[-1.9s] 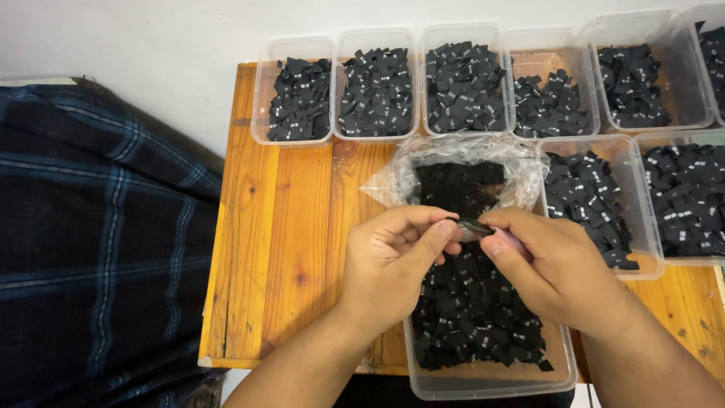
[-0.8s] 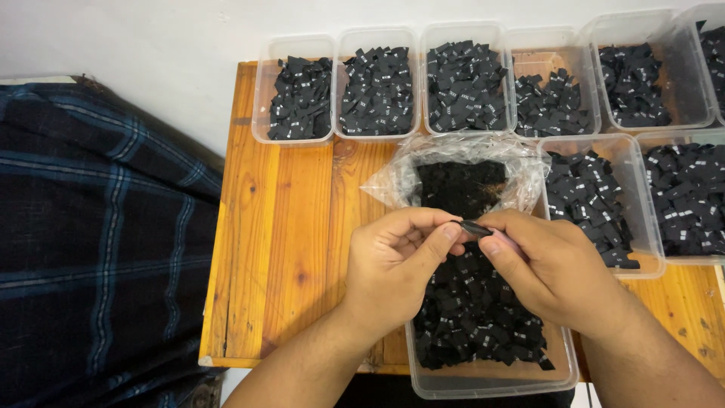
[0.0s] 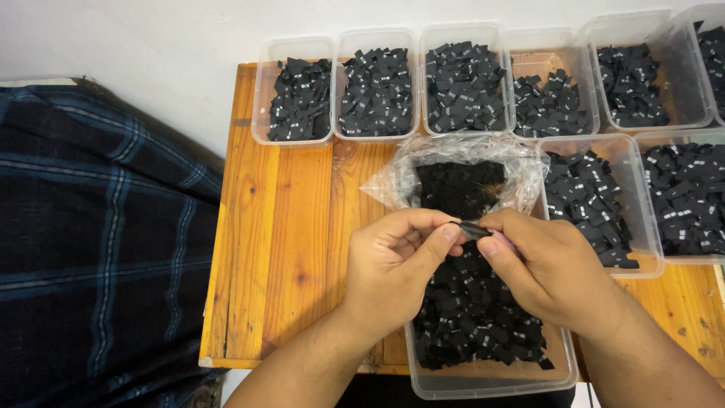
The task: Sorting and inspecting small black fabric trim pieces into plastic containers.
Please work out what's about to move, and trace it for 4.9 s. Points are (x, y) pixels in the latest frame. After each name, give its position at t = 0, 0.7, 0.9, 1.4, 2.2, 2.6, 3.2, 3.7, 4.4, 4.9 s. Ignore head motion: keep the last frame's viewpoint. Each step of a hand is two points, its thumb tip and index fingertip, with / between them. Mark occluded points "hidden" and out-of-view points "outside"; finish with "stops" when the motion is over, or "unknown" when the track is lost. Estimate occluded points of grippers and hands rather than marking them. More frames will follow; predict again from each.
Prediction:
left hand: (452, 231)/(455, 225) (453, 231)/(457, 226) (452, 231)/(456, 225) (455, 232)/(458, 225) (459, 236)/(463, 231) (458, 236)/(462, 232) (461, 238)/(464, 232) (461, 239)/(464, 233) (464, 240)/(467, 237) (464, 241)/(467, 239)

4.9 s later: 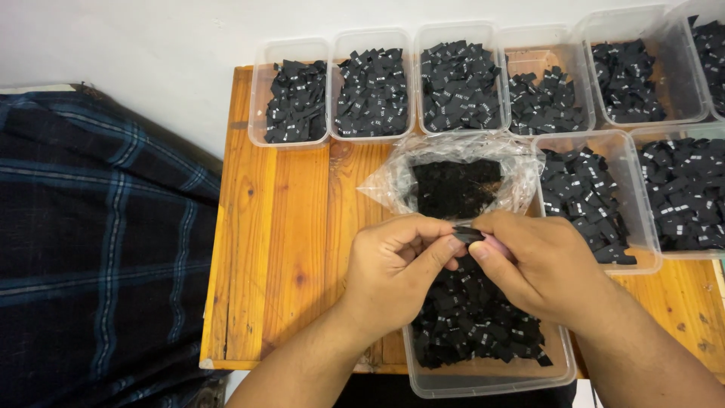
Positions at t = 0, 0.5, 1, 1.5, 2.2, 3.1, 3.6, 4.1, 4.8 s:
pink thread snips: (488, 239) (490, 239) (503, 227) (506, 221) (510, 217) (526, 235) (519, 238) (483, 236) (534, 244)
small black fabric label: (459, 233) (460, 234) (456, 224) (434, 214) (423, 207) (473, 240) (469, 239) (455, 228) (475, 244)
left hand: (459, 240)/(462, 238) (457, 241)/(461, 240) (450, 234)/(457, 218) (432, 217)/(437, 212) (425, 213)/(431, 198) (466, 247)/(468, 231) (464, 242)/(469, 230) (448, 235)/(454, 219) (468, 249)/(470, 237)
right hand: (477, 247)/(472, 235) (477, 246)/(470, 236) (494, 231)/(485, 226) (491, 232)/(497, 193) (494, 231)/(489, 179) (486, 243)/(490, 246) (481, 243)/(482, 239) (483, 251)/(468, 246) (486, 250)/(489, 244)

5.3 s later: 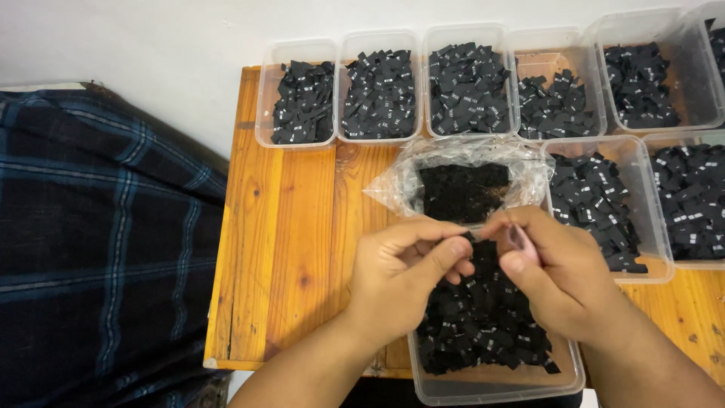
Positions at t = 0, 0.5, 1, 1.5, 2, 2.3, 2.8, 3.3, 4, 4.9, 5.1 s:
pink thread snips: (520, 240) (487, 243) (486, 246) (487, 246) (486, 245) (485, 245) (486, 245) (485, 244) (488, 241) (529, 228) (532, 228)
small black fabric label: (469, 238) (465, 235) (466, 238) (467, 238) (467, 238) (467, 238) (468, 238) (469, 238) (462, 237) (456, 223) (460, 226)
left hand: (466, 247)/(471, 234) (458, 243)/(465, 235) (461, 246)/(465, 237) (461, 245)/(466, 240) (462, 245)/(465, 243) (461, 246)/(465, 244) (461, 245)/(465, 244) (460, 245)/(464, 244) (456, 242)/(462, 240) (443, 244)/(464, 212) (456, 242)/(471, 216)
right hand: (508, 253)/(488, 236) (487, 257)/(473, 252) (485, 259)/(471, 259) (486, 259)/(474, 258) (486, 257)/(475, 261) (486, 257)/(476, 262) (485, 256)/(478, 264) (484, 253)/(481, 265) (490, 250)/(471, 252) (492, 236)/(489, 222) (491, 236)/(489, 219)

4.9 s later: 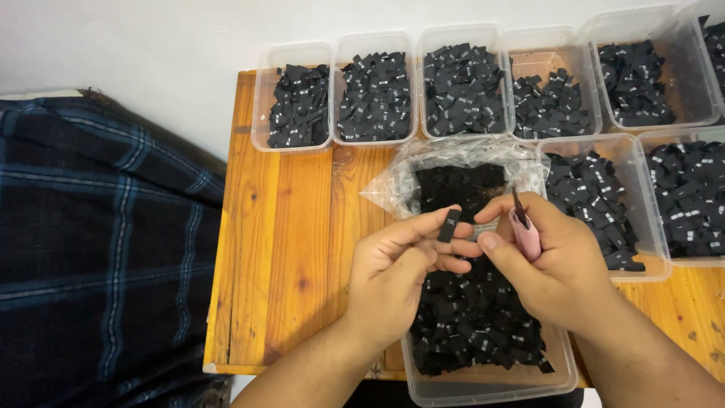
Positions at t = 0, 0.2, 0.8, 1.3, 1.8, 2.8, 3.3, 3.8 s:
pink thread snips: (523, 228) (526, 227) (537, 241) outside outside (444, 266) (474, 259) (527, 259)
small black fabric label: (450, 224) (453, 227) (482, 239) outside hidden hidden hidden hidden
small black fabric label: hidden hidden hidden hidden hidden hidden (448, 254) (464, 260)
left hand: (437, 245)/(458, 212) (450, 242)/(465, 217) (470, 260)/(463, 209) (440, 243)/(441, 223) (418, 246)/(421, 240) (392, 193)/(395, 179) (414, 216)/(421, 204) (458, 260)/(458, 227)
right hand: (487, 236)/(483, 223) (485, 236)/(484, 219) (496, 240)/(499, 242) outside outside (461, 267)/(446, 249) (461, 265)/(458, 259) (472, 259)/(468, 252)

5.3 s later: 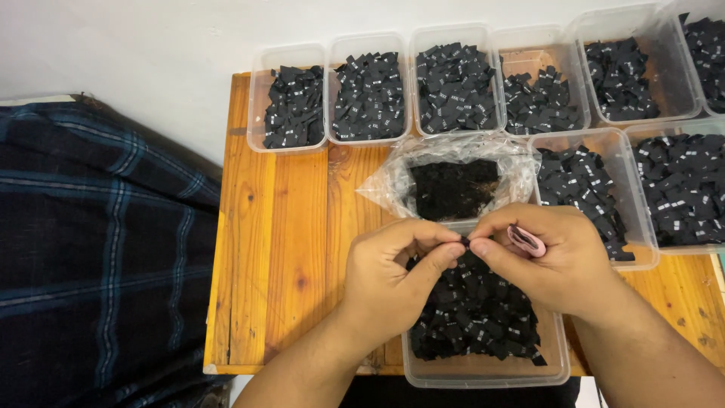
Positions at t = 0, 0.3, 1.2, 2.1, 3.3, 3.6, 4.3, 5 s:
pink thread snips: (526, 239) (526, 238) (471, 249) (472, 249) (475, 250) (474, 250) (486, 234) (501, 218)
small black fabric label: (464, 241) (465, 240) (437, 236) (439, 236) (451, 243) (450, 243) (445, 233) (436, 233)
left hand: (459, 248)/(458, 240) (458, 244)/(463, 232) (434, 241)/(439, 239) (437, 241)/(438, 237) (445, 245)/(444, 246) (445, 246)/(444, 246) (441, 239)/(444, 226) (431, 232)/(424, 226)
right hand: (474, 243)/(477, 243) (475, 240)/(475, 240) (468, 262)/(470, 261) (468, 259)/(467, 258) (469, 262)/(469, 260) (470, 261)/(469, 261) (478, 246)/(474, 242) (482, 232)/(501, 192)

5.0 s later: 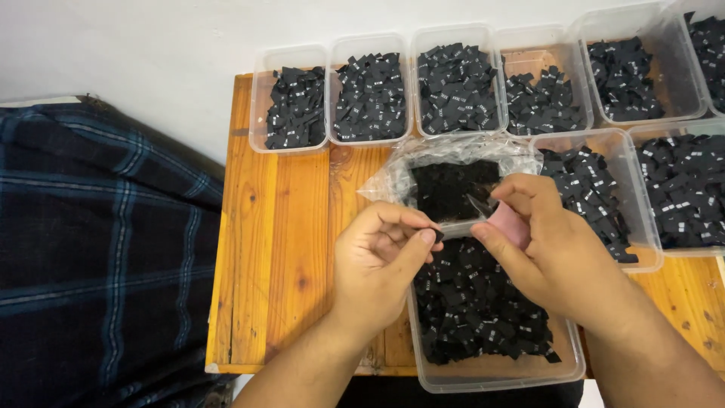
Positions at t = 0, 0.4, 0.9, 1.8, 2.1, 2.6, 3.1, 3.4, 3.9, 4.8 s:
pink thread snips: (503, 220) (505, 217) (514, 223) (518, 246) (522, 243) (486, 242) (482, 252) stops
small black fabric label: (436, 235) (432, 234) (446, 232) (465, 244) (465, 243) (433, 230) (440, 237) (442, 239) stops
left hand: (432, 234)/(425, 228) (432, 236)/(436, 221) (443, 239)/(434, 229) (461, 251)/(464, 234) (454, 245)/(456, 237) (430, 234)/(438, 229) (434, 237)/(441, 238) stops
right hand: (484, 233)/(503, 194) (485, 228)/(487, 183) (487, 229)/(498, 213) (474, 251)/(477, 249) (477, 248)/(480, 244) (479, 253)/(463, 246) (471, 262)/(466, 259) stops

